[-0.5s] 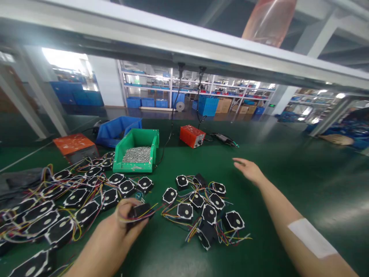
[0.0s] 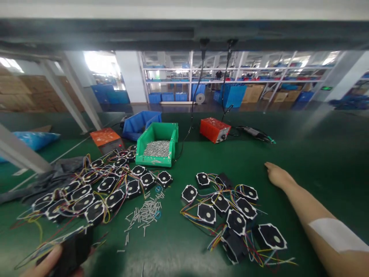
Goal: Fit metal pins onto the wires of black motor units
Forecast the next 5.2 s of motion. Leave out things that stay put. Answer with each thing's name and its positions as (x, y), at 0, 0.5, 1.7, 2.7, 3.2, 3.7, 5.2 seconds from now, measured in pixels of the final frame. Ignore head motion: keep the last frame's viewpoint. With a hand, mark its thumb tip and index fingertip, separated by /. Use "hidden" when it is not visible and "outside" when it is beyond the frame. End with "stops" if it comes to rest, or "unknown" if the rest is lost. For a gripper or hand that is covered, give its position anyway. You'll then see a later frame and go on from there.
black motor unit with coloured wires: (124, 233) (80, 262) (112, 238) (101, 233) (104, 235) (108, 235) (107, 234)
metal pin: hidden hidden hidden hidden (113, 234) (105, 241) hidden
right hand: (271, 171)/(267, 165) (283, 206)/(273, 206) (117, 231)/(116, 237) (131, 268)/(127, 276) (117, 234)/(114, 238) (107, 239)/(109, 242) (134, 230)/(131, 235)

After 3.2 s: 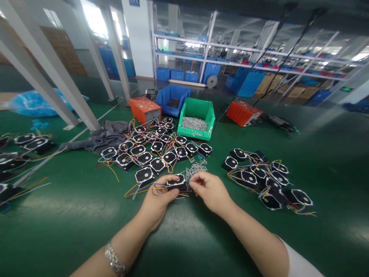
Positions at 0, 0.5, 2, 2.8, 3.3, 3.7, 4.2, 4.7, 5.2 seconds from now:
black motor unit with coloured wires: (176, 183) (178, 184) (180, 182) (180, 188) (174, 181) (175, 181) (181, 194) (183, 198) (179, 192)
metal pin: hidden hidden hidden hidden hidden hidden (192, 179) (186, 185) (186, 181)
left hand: (179, 190)/(178, 179) (178, 194)/(180, 181) (177, 188)/(175, 172) (180, 190)/(180, 174) (173, 180)/(171, 168) (174, 182)/(172, 169) (180, 190)/(178, 181) (182, 192)/(180, 185) (176, 182)/(177, 184)
right hand: (193, 182)/(191, 185) (187, 184)/(191, 186) (197, 183)/(198, 186) (189, 181)/(192, 180) (183, 197)/(188, 188) (196, 192)/(192, 195) (194, 180)/(193, 178) (191, 183)/(184, 185) (191, 183)/(184, 184)

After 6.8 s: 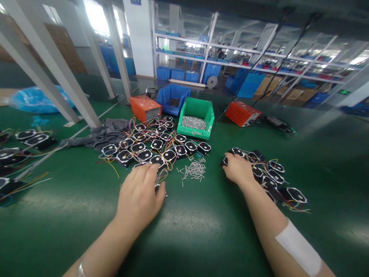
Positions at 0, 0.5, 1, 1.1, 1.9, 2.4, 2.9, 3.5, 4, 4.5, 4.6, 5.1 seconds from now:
black motor unit with coloured wires: (157, 190) (148, 185) stops
black motor unit with coloured wires: (227, 161) (204, 169) (168, 184) (169, 186) (171, 188) (168, 184) (169, 184) (174, 194) (170, 179) (175, 182) (175, 182) (172, 181)
small blue rubber ring: hidden hidden hidden hidden hidden (178, 189) (177, 193) (176, 198) hidden hidden hidden hidden
metal pin: hidden hidden hidden hidden hidden hidden hidden hidden (196, 170) (188, 182) (188, 183) (181, 174)
left hand: (164, 185)/(162, 176) (182, 192)/(184, 178) (171, 180)/(173, 183) (174, 181)/(176, 184) (177, 180)/(179, 183) (177, 180)/(175, 180) (180, 181)/(176, 182) (174, 180)/(177, 189) (178, 188)/(173, 169) (181, 190)/(176, 175) (182, 190)/(177, 176) (174, 182)/(172, 172)
right hand: (225, 165)/(226, 154) (205, 183)/(206, 159) (208, 159)/(206, 157) (208, 156)/(205, 156) (183, 186)/(182, 193) (208, 175)/(203, 172) (200, 176)/(197, 177) (200, 173)/(196, 174) (196, 170)/(196, 168) (190, 182)/(188, 184) (189, 183)/(187, 185) (187, 183)/(179, 175)

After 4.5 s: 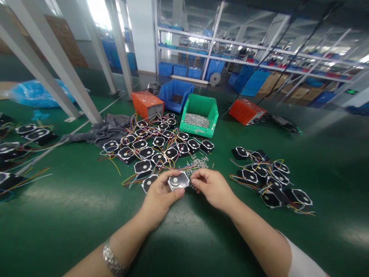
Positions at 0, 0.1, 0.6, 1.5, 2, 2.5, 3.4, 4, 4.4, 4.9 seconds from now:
black motor unit with coloured wires: (179, 182) (179, 182) (176, 180) (183, 185) (185, 188) (184, 187) (183, 188) (180, 194) (184, 200) (176, 194)
metal pin: (191, 181) (191, 182) (185, 173) hidden hidden hidden hidden hidden hidden hidden
metal pin: hidden hidden hidden hidden hidden hidden (210, 167) (185, 181) (191, 186) hidden
left hand: (185, 190)/(180, 174) (185, 190)/(180, 174) (177, 181)/(176, 170) (183, 191)/(183, 176) (185, 193)/(185, 177) (182, 189)/(184, 176) (182, 188)/(179, 176) (178, 184)/(179, 180) (183, 189)/(183, 184) (177, 181)/(173, 183)
right hand: (193, 181)/(191, 183) (192, 182)/(190, 184) (190, 182)/(182, 174) (195, 175)/(195, 175) (196, 175)/(191, 177) (195, 176)/(187, 177) (210, 165)/(214, 162) (191, 185)/(183, 184) (193, 181)/(190, 183) (211, 162)/(206, 162)

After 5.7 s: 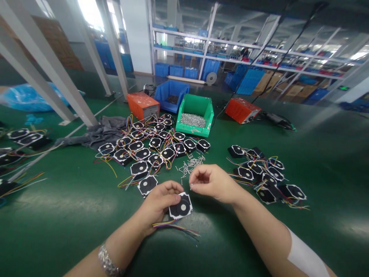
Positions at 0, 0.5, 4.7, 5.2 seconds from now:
black motor unit with coloured wires: (180, 205) (177, 202) (220, 155) (220, 155)
metal pin: (190, 186) (182, 189) hidden hidden
right hand: (191, 186)/(191, 184) (187, 188)/(181, 191) unknown

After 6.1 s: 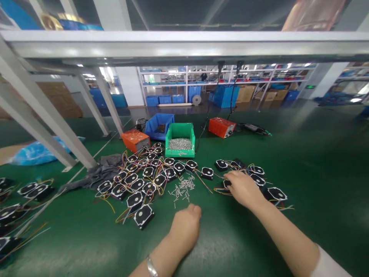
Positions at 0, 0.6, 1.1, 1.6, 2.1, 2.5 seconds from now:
bunch of blue rubber rings: (178, 219) (192, 228) stops
left hand: (198, 215)/(199, 219) (181, 215)/(185, 207) (173, 206)/(185, 207) (144, 200)/(149, 196) (145, 200)/(150, 198) (149, 202)/(154, 199)
right hand: (231, 182)/(223, 178) (233, 186)/(226, 181) (187, 215)/(182, 195) (178, 188)/(179, 176) (165, 191)/(171, 183) (179, 188)/(178, 189)

